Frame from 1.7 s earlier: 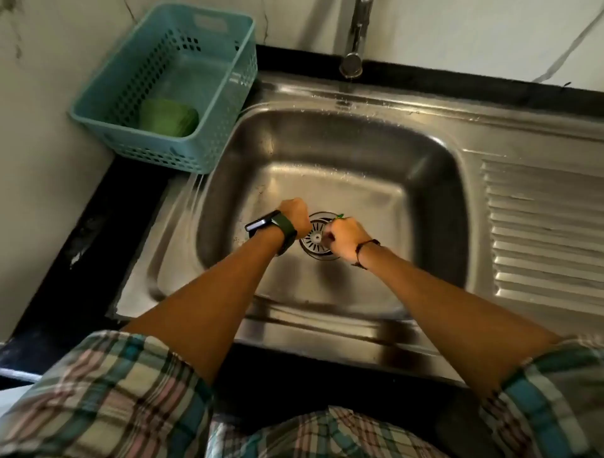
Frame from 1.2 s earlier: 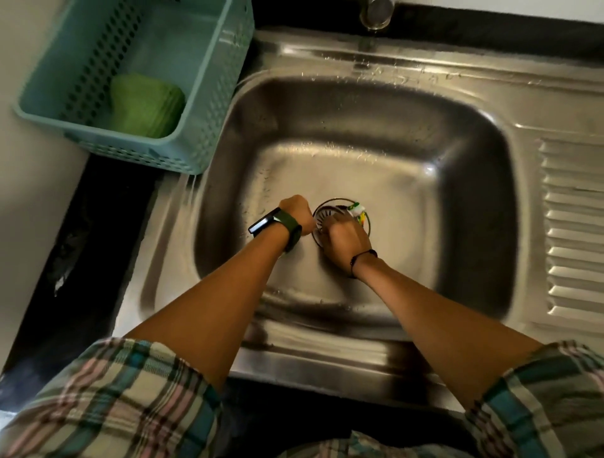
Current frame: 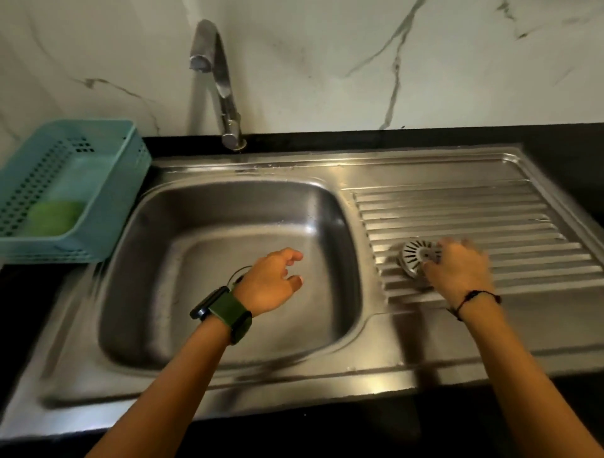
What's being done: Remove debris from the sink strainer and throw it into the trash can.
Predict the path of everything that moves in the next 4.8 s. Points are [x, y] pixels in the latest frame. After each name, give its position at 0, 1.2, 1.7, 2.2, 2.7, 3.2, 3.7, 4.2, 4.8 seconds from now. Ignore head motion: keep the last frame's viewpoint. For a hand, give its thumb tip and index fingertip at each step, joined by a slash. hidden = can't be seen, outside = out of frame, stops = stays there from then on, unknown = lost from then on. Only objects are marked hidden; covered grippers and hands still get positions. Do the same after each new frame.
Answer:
bunch of colorful wrapper scraps: hidden [237, 284] [246, 284] [249, 283] [222, 272] [208, 296] [225, 280] [215, 280] [207, 285]
left hand: [302, 275]/[304, 252] [213, 276]/[216, 261] [214, 259]/[217, 263] [205, 272]/[211, 268] [221, 272]/[228, 269] [199, 291]/[200, 293] [228, 281]/[231, 275] [214, 282]/[217, 269] [204, 295]/[206, 280]
right hand: [431, 262]/[436, 252] [245, 266]/[245, 264] [257, 274]/[250, 262] [276, 277]/[268, 272] [243, 268]/[231, 261] [250, 293]/[246, 287] [232, 269]/[222, 268] [223, 278]/[209, 267] [233, 300]/[241, 301]

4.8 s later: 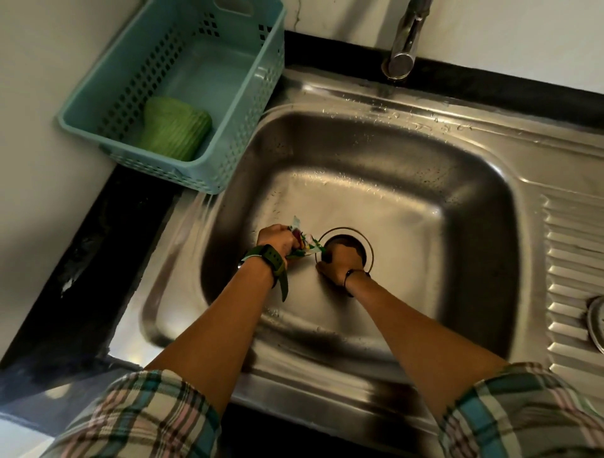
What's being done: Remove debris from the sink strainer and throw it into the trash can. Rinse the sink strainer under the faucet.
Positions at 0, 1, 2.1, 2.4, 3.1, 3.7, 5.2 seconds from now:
bunch of colorful wrapper scraps: [306, 244] [247, 271] outside [184, 453] [191, 456] [191, 456] hidden
left hand: [298, 250]/[303, 234] [243, 278]/[256, 256] outside [191, 457]/[189, 457] outside outside [584, 289]/outside
right hand: [321, 261]/[327, 264] [274, 283]/[253, 272] outside [194, 441]/[183, 449] outside outside outside

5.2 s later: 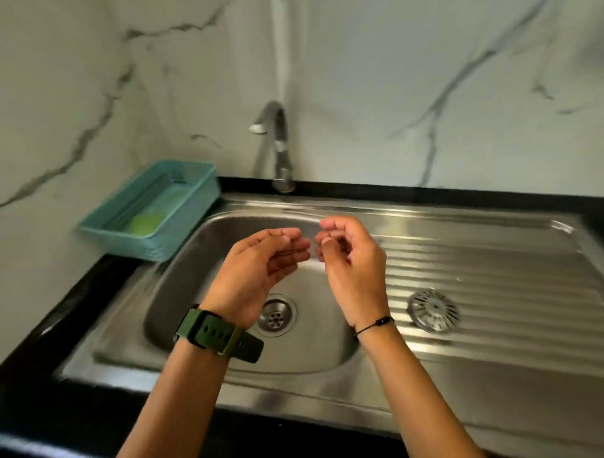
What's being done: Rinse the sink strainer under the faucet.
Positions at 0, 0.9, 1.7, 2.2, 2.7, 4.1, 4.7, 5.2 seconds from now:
round metal sink strainer: [433, 310] [427, 306] [241, 227] [252, 224] [257, 227] [264, 217] [258, 227] [270, 223]
chrome faucet lever: [282, 174] [282, 174] [262, 164] [271, 168] [268, 169] stops
left hand: [285, 239]/[304, 233] [413, 285]/[414, 286] [246, 239]/[246, 234] [257, 235]/[257, 229] [264, 237]/[261, 230] [267, 224]/[271, 221] [249, 236]/[255, 235] [262, 237]/[264, 231]
right hand: [327, 237]/[316, 224] [447, 308]/[444, 311] [267, 168]/[280, 173] [272, 166]/[283, 170] [271, 174]/[280, 176] [276, 256]/[260, 242] [275, 229]/[271, 226] [290, 226]/[284, 221]

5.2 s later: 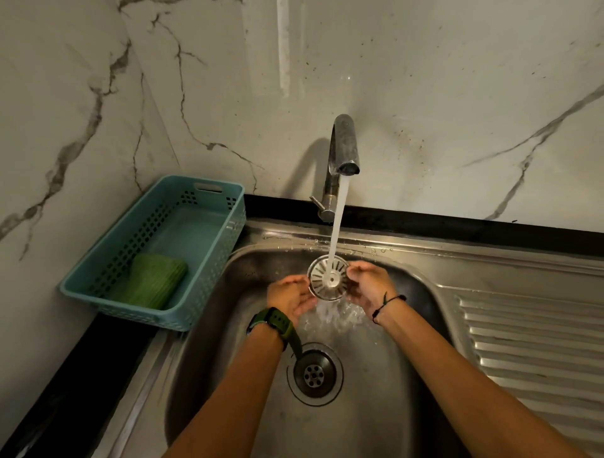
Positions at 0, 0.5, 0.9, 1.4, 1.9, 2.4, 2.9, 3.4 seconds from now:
round metal sink strainer: [330, 277] [321, 297] [328, 274] [323, 276] [323, 283] [319, 282] [322, 294] [324, 278]
left hand: [311, 286]/[313, 278] [311, 293]/[318, 286] [317, 267]/[327, 261] [306, 270]/[311, 263] [308, 273]/[316, 265] [313, 277]/[324, 275] [317, 282]/[331, 279] [310, 273]/[323, 272]
right hand: [345, 272]/[337, 265] [334, 317]/[316, 305] [324, 305]/[314, 262] [328, 330]/[317, 304] [330, 314]/[327, 303] [327, 281]/[325, 262] [328, 280]/[335, 264] [334, 285]/[343, 260]

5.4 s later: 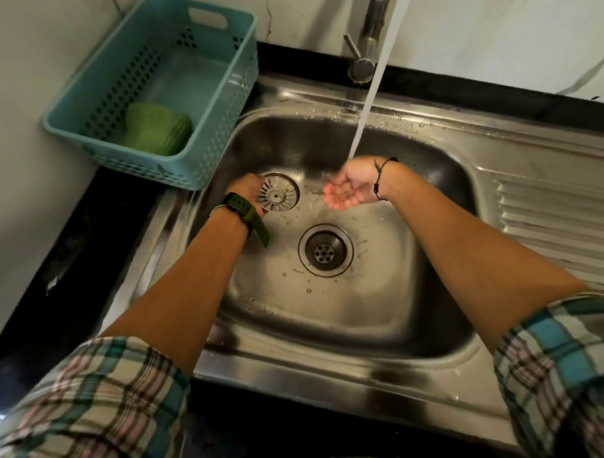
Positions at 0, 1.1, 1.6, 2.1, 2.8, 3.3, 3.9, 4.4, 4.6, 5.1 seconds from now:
round metal sink strainer: [277, 193] [330, 221] [324, 249] stops
chrome faucet lever: [353, 49] [353, 49] [353, 49] [353, 49] [353, 49] [353, 49] [353, 49] [353, 49] [350, 47] [367, 45]
left hand: [262, 185]/[268, 183] [315, 223]/[319, 213] [297, 218]/[298, 216] [304, 216]/[312, 216] [303, 214]/[312, 212] [324, 193]/[336, 192] [352, 150]/[353, 155] [349, 68]/[362, 62] [341, 114]/[357, 101] [331, 149]/[340, 146]
right hand: [333, 184]/[326, 189] [336, 217]/[338, 214] [335, 233]/[333, 230] [339, 236]/[340, 228] [339, 215]/[332, 218] [352, 191]/[338, 198] [348, 156]/[342, 148] [361, 65]/[353, 63] [332, 31]/[359, 48] [361, 30]/[367, 55]

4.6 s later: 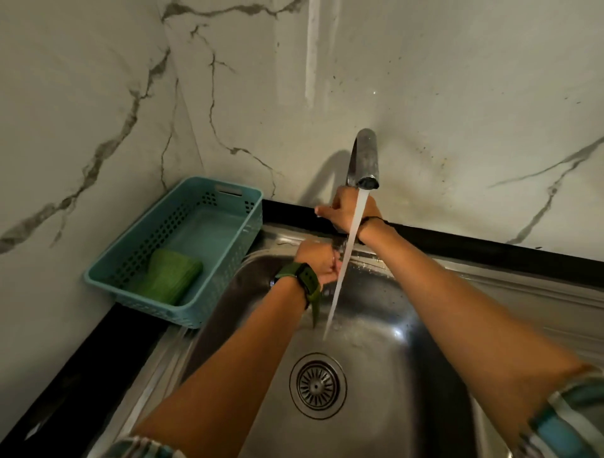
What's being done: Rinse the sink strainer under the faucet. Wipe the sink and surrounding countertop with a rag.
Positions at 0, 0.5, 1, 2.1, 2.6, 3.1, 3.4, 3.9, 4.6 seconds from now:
chrome faucet lever: [332, 213] [345, 211] stops
folded green rag: [169, 275] [169, 275] [169, 275] [161, 267] [219, 252] [262, 389] [236, 381] [162, 369] outside
left hand: [326, 263]/[337, 256] [318, 289]/[326, 289] [295, 290]/[302, 299] [205, 374]/[215, 351] [208, 351]/[210, 347] [230, 389]/[235, 401] [156, 454]/[158, 405] outside/[120, 437] outside
right hand: [317, 206]/[338, 217] [340, 203]/[345, 219] [343, 263]/[334, 267] [177, 273]/[168, 262] [236, 247]/[223, 239] [275, 363]/[264, 363] [216, 389]/[217, 364] [164, 398]/[157, 363] outside

